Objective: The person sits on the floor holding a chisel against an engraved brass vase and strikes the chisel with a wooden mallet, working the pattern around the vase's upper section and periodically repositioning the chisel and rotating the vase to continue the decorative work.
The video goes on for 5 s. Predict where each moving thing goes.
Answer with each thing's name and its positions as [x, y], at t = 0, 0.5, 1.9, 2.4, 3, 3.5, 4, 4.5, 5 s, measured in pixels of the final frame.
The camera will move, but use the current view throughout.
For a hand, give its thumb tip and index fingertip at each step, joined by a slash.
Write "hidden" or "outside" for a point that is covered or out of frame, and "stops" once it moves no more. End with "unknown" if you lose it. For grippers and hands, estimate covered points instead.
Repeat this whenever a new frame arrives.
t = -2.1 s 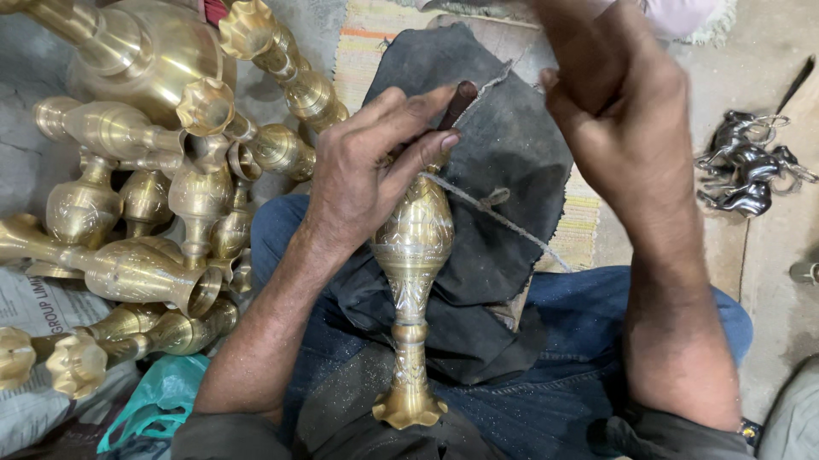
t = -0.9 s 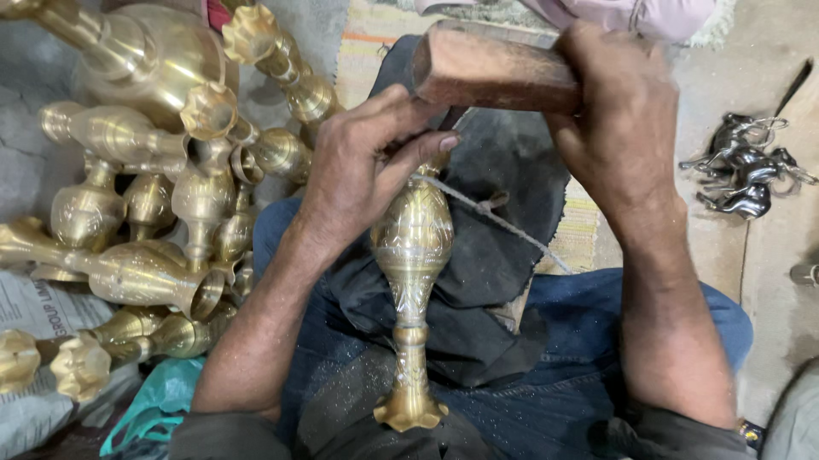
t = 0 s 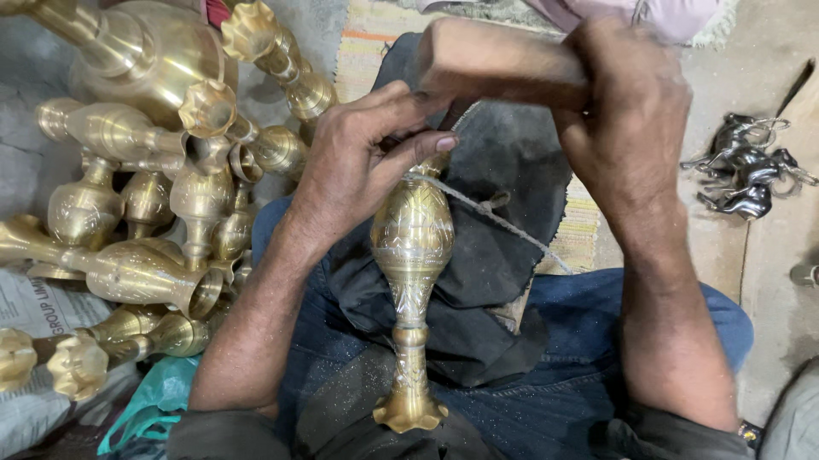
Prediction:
wooden mallet: [525, 70] [589, 48] [583, 63] [518, 83] [576, 73] [503, 92] [457, 111] [484, 82] [551, 79]
dark metal chisel: [450, 118] [452, 116] [452, 119] [446, 126] [444, 126] [438, 132] [349, 138] [440, 131] [440, 136]
left hand: [450, 148]/[448, 105] [448, 150]/[452, 97] [444, 152]/[456, 97] [443, 153]/[455, 118] [440, 156]/[456, 107] [429, 160]/[439, 132] [361, 147]/[352, 112] [446, 154]/[439, 110] [440, 159]/[433, 124]
right hand: [550, 86]/[565, 47] [556, 77]/[574, 36] [544, 81]/[566, 65] [559, 88]/[571, 67] [535, 104]/[561, 72] [533, 103]/[554, 81] [445, 161]/[454, 158] [478, 139]/[488, 91] [625, 87]/[617, 58]

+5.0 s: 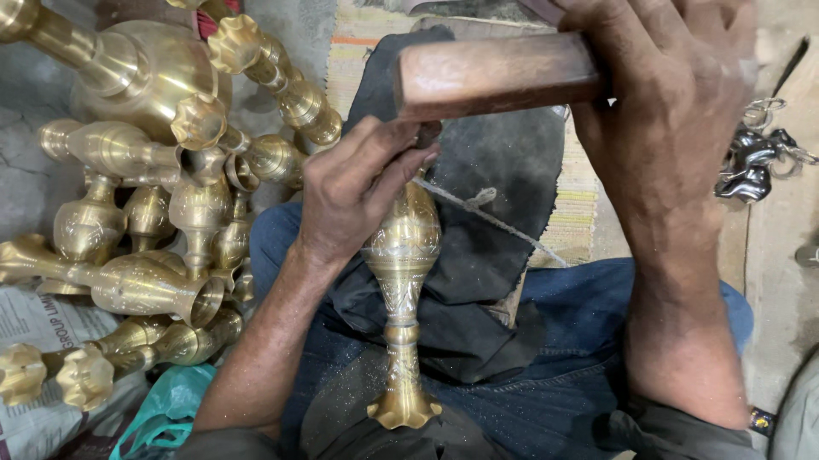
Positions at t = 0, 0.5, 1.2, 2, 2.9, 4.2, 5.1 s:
wooden mallet: [531, 72] [519, 95] [500, 85] [521, 72] [525, 52] [539, 48] [564, 48]
dark metal chisel: [426, 135] hidden hidden [424, 129] [426, 119] [432, 115] [436, 113]
left hand: [427, 158]/[418, 123] [433, 160]/[419, 139] [428, 155]/[425, 126] [428, 151]/[420, 112] [427, 148]/[416, 102] [435, 146]/[426, 96] [436, 146]/[433, 96]
right hand: [605, 76]/[593, 47] [575, 91]/[580, 59] [526, 87]/[559, 24] [556, 67]/[569, 39] [567, 88]/[571, 47] [533, 79]/[551, 47] [522, 77]/[549, 58]

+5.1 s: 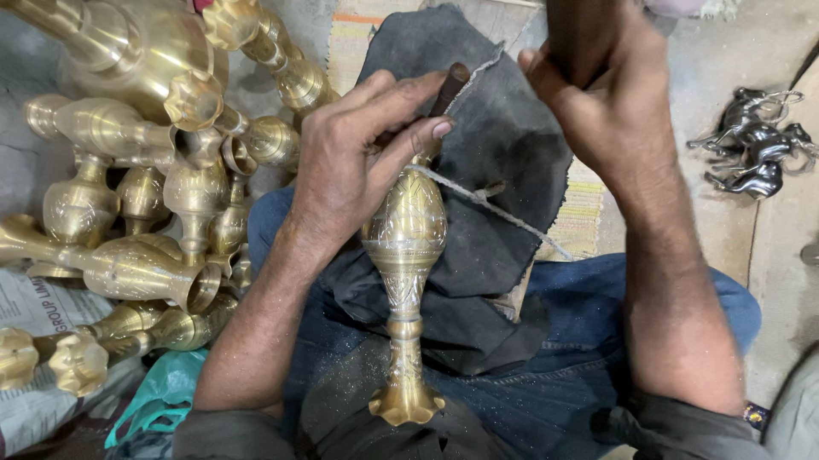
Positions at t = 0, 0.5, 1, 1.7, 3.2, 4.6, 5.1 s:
wooden mallet: [582, 32] [515, 57] [527, 38] [589, 26] [562, 73] [566, 57] [594, 34]
dark metal chisel: [444, 98] [442, 105] [441, 108] [442, 111] [460, 117] [454, 112] [449, 115]
left hand: [443, 134]/[442, 80] [446, 136]/[438, 94] [438, 135]/[439, 99] [438, 147]/[436, 92] [450, 148]/[466, 99] [440, 146]/[451, 98] [437, 142]/[455, 92]
right hand: [536, 62]/[565, 43] [549, 69]/[562, 28] [544, 58]/[565, 22] [570, 58]/outside [567, 40]/[595, 35] [569, 58]/[585, 39] [557, 69]/[600, 5]

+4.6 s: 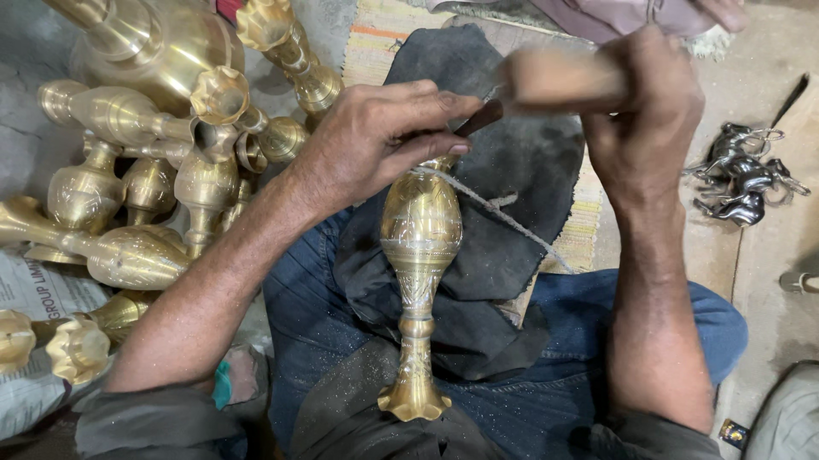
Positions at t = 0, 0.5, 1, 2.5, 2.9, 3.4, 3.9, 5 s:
wooden mallet: [578, 80] [608, 61] [533, 88] [592, 60] [556, 79] [563, 75] [546, 87] [529, 98]
dark metal chisel: [473, 123] [469, 125] [453, 123] [467, 119] [465, 121] [456, 127] [457, 125] [444, 128]
left hand: [457, 154]/[472, 110] [455, 150]/[476, 104] [448, 146]/[440, 133] [453, 155]/[466, 106] [456, 153]/[467, 104] [439, 153]/[456, 110] [444, 154]/[462, 109] [441, 149]/[438, 128]
right hand: [581, 82]/[598, 65] [571, 90]/[615, 35] [546, 100]/[573, 76] [581, 80]/[640, 32] [586, 83]/[602, 58] [597, 72]/[608, 57] [584, 104]/[597, 86] [568, 106]/[592, 95]

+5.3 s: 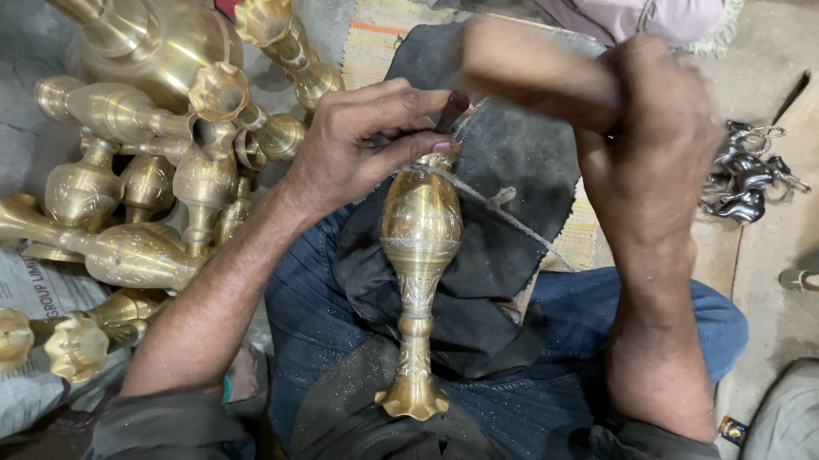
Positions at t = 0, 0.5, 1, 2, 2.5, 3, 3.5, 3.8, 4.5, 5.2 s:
wooden mallet: [550, 77] [600, 70] [563, 67] [549, 79] [547, 67] [535, 94] [542, 92] [542, 61] [562, 68] [570, 68]
left hand: [436, 149]/[447, 103] [439, 143]/[447, 101] [430, 147]/[440, 103] [443, 156]/[448, 120] [447, 148]/[447, 94] [443, 145]/[446, 114] [443, 152]/[458, 115] [441, 145]/[446, 102] [435, 145]/[443, 100] [432, 148]/[446, 109]
right hand: [591, 101]/[611, 86] [587, 105]/[612, 78] [569, 98]/[593, 79] [591, 88]/[602, 53] [569, 93]/[608, 47] [585, 112]/[605, 88] [578, 90]/[601, 69] [576, 97]/[598, 52] [595, 108]/[609, 96] [591, 104]/[610, 89]

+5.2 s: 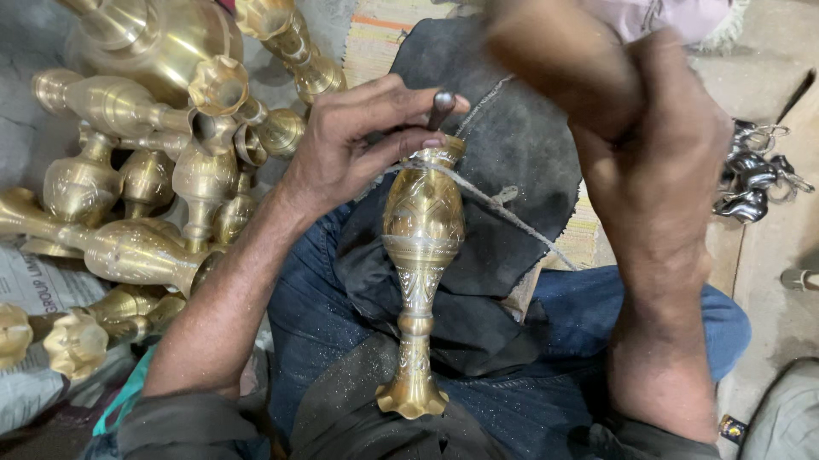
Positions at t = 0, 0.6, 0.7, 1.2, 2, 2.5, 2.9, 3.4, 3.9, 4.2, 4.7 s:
wooden mallet: [576, 64] [423, 105] [446, 84] [529, 62] [546, 59] [564, 62] [631, 55] [545, 75] [540, 89] [583, 60] [541, 80]
dark metal chisel: [436, 118] [328, 80] [353, 95] [464, 117] [462, 112] [465, 119] [474, 117] [465, 113] [455, 123] [460, 113] [453, 118]
left hand: [434, 144]/[449, 105] [347, 92]/[335, 57] [368, 110]/[362, 75] [452, 151]/[459, 111] [454, 149]/[458, 96] [449, 150]/[463, 107] [459, 148]/[474, 103] [456, 146]/[465, 96] [452, 150]/[459, 119] [447, 148]/[461, 104] [449, 145]/[450, 113]
right hand: [596, 100]/[616, 85] [444, 155]/[462, 100] [461, 162]/[464, 137] [544, 107]/[561, 56] [596, 100]/[618, 46] [602, 74]/[629, 67] [572, 69]/[602, 62] [589, 96]/[602, 77] [586, 94]/[600, 79] [593, 93]/[611, 71] [595, 103]/[608, 87]

